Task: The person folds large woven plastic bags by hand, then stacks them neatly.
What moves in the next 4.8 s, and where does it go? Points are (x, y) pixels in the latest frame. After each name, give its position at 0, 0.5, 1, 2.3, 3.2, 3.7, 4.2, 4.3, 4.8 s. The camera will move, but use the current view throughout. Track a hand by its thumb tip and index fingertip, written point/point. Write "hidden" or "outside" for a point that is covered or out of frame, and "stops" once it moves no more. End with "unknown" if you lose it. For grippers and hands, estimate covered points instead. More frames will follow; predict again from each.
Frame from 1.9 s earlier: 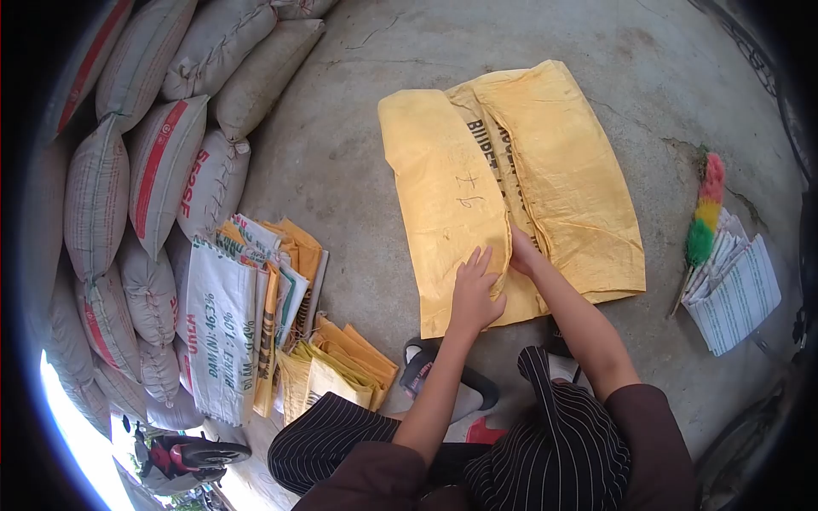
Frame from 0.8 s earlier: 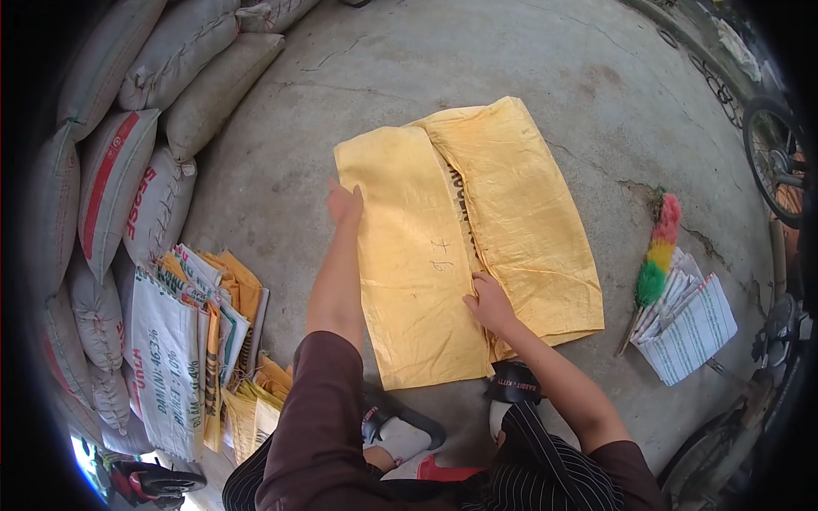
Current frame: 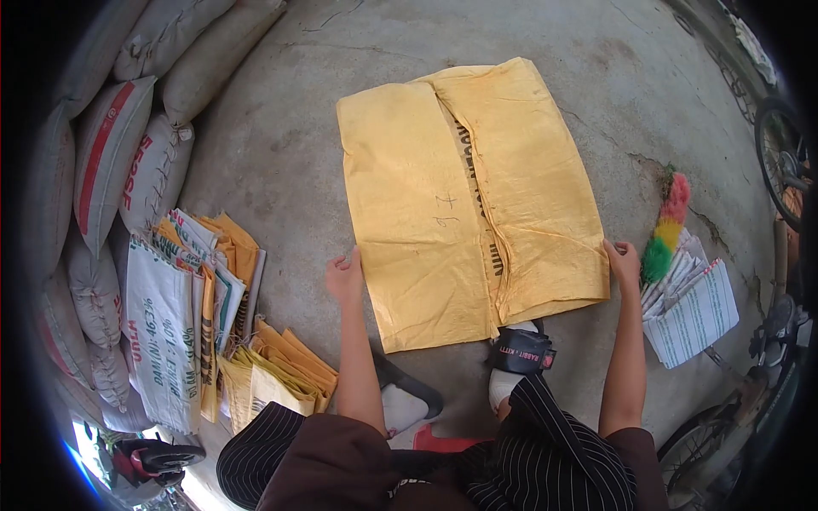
yellow woven bag with handwritten mark: (476, 202) (478, 203) (481, 206) (478, 216) (482, 207) (487, 219) (490, 254) stops
left hand: (354, 249)/(338, 257) (352, 280)/(348, 257) (368, 311)/(383, 290) (362, 271)/(354, 266) (361, 209)/(358, 195) (366, 235)/(365, 227) (370, 245)/(374, 237) (378, 252)/(376, 238) (365, 241)/(375, 221)
right hand: (606, 243)/(622, 242) (615, 259)/(616, 242) (609, 260)/(600, 249) (593, 257)/(606, 256) (585, 204)/(584, 195) (598, 210)/(594, 194) (597, 237)/(597, 233) (597, 240)/(597, 235) (569, 236)/(584, 221)

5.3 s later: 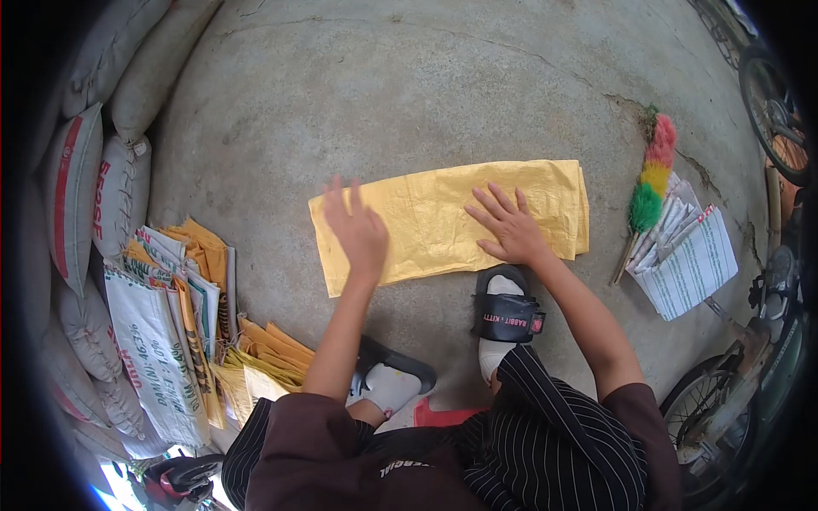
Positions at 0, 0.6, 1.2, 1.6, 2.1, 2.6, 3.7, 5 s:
yellow woven bag with handwritten mark: (450, 220) (451, 221) (375, 242) (364, 238) (415, 217) (680, 337) (687, 260) (701, 272)
left hand: (376, 214)/(367, 182) (452, 231)/(446, 199) (319, 262)/(338, 239) (334, 252)/(314, 256) (355, 241)/(350, 231) (691, 317)/(704, 290) (626, 303)/(631, 290) (543, 335)/(547, 320)
right hand: (483, 242)/(471, 207) (571, 195)/(578, 203) (321, 272)/(333, 256) (377, 255)/(381, 237) (489, 211)/(480, 215) (704, 339)/(720, 324) (679, 221)/(705, 238) (680, 238)/(708, 247)

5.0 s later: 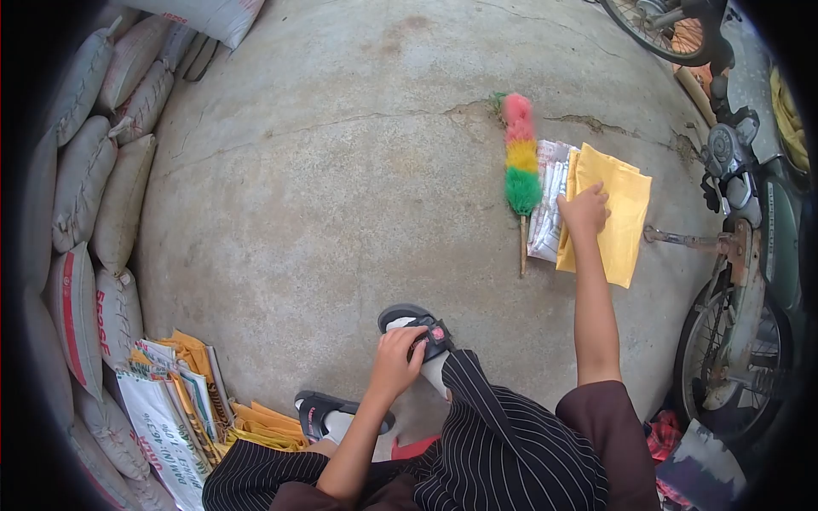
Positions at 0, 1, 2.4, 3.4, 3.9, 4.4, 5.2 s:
yellow woven bag with handwritten mark: (606, 215) (592, 199) (597, 209) hidden hidden (542, 251) (542, 251)
yellow printed woven bag with red string: (235, 444) (235, 444) (235, 444) (274, 493) (246, 426) (273, 322) (72, 212)
left hand: (422, 345)/(422, 331) (405, 334)/(406, 321) (321, 329)/(323, 309) (289, 472)/(268, 475) (258, 424)/(228, 408) (240, 362)/(209, 350) unknown
right hand: (561, 196)/(603, 186) (617, 236)/(612, 226) (588, 172)/(612, 153) (301, 344)/(280, 332) (237, 368)/(237, 357) (328, 202)/(332, 201) unknown

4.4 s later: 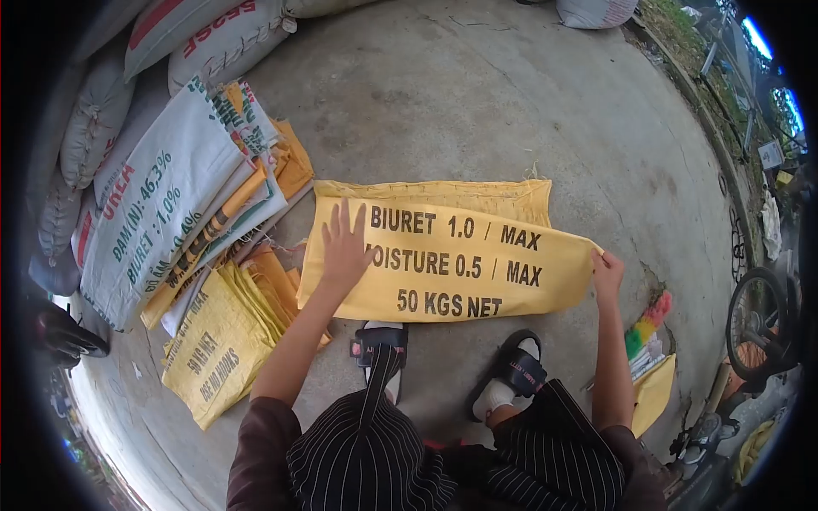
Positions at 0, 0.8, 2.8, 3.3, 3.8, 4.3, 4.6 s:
yellow printed woven bag with red string: (445, 255) (669, 52) (681, 71) (551, 222) (463, 244) (456, 211) (472, 208)

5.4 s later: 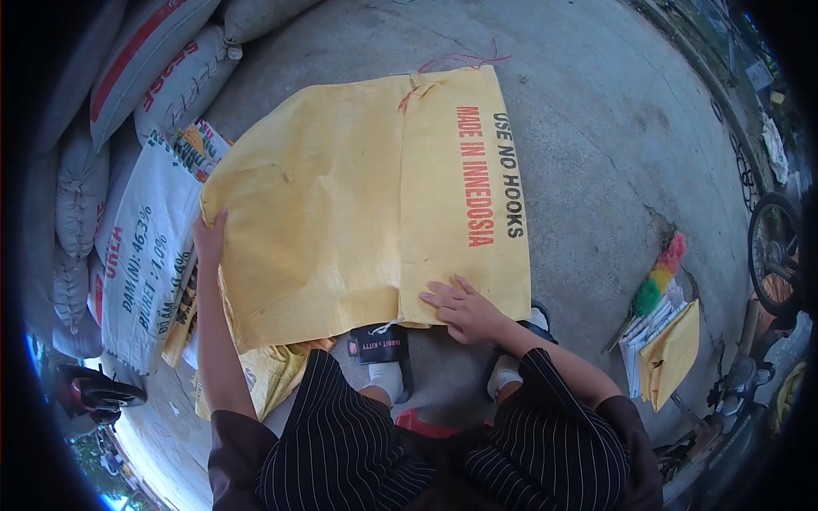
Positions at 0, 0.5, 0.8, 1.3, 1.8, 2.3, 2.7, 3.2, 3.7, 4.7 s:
yellow printed woven bag with red string: (377, 204) (364, 208) (369, 206) (382, 205) (436, 202) (445, 202) (449, 204) (433, 195) (488, 198) (485, 191)
left hand: (222, 209)/(216, 203) (200, 181)/(203, 177) (202, 175)/(204, 174) (208, 184)/(207, 183) (272, 165)/(272, 162) (296, 145)/(306, 133) (301, 180)/(306, 156) (283, 170)/(279, 158) (476, 195)/(471, 146) (375, 165)/(367, 164)
right hand: (452, 324)/(451, 319) (520, 250)/(539, 245) (529, 268)/(546, 257) (555, 293)/(555, 291) (600, 312)/(603, 307) (453, 255)/(454, 215) (348, 271)/(346, 242) (378, 290)/(374, 259) (440, 245)/(457, 231) (484, 273)/(482, 262)

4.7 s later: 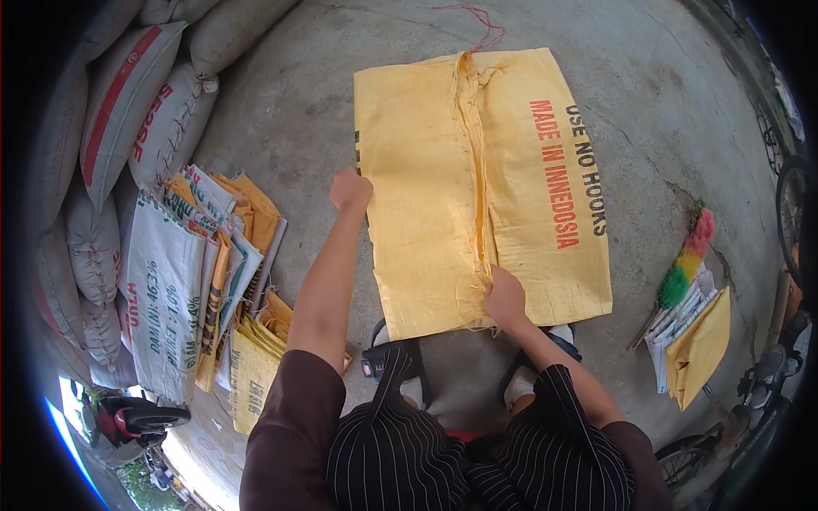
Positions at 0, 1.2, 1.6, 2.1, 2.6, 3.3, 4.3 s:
yellow printed woven bag with red string: (483, 192) (466, 190) (455, 192) (457, 195) (457, 195) (461, 200) (468, 210)
left hand: (362, 180)/(355, 179) (369, 185)/(349, 183) (340, 192)/(339, 195) (352, 215)/(338, 220) (356, 225)/(353, 226) (364, 282)/(375, 258) (356, 280)/(355, 283)
right hand: (490, 284)/(487, 271) (466, 258)/(478, 231) (444, 209)/(444, 183) (453, 270)/(468, 265) (459, 268)/(475, 262) (609, 245)/(596, 222) (590, 262)/(594, 271)

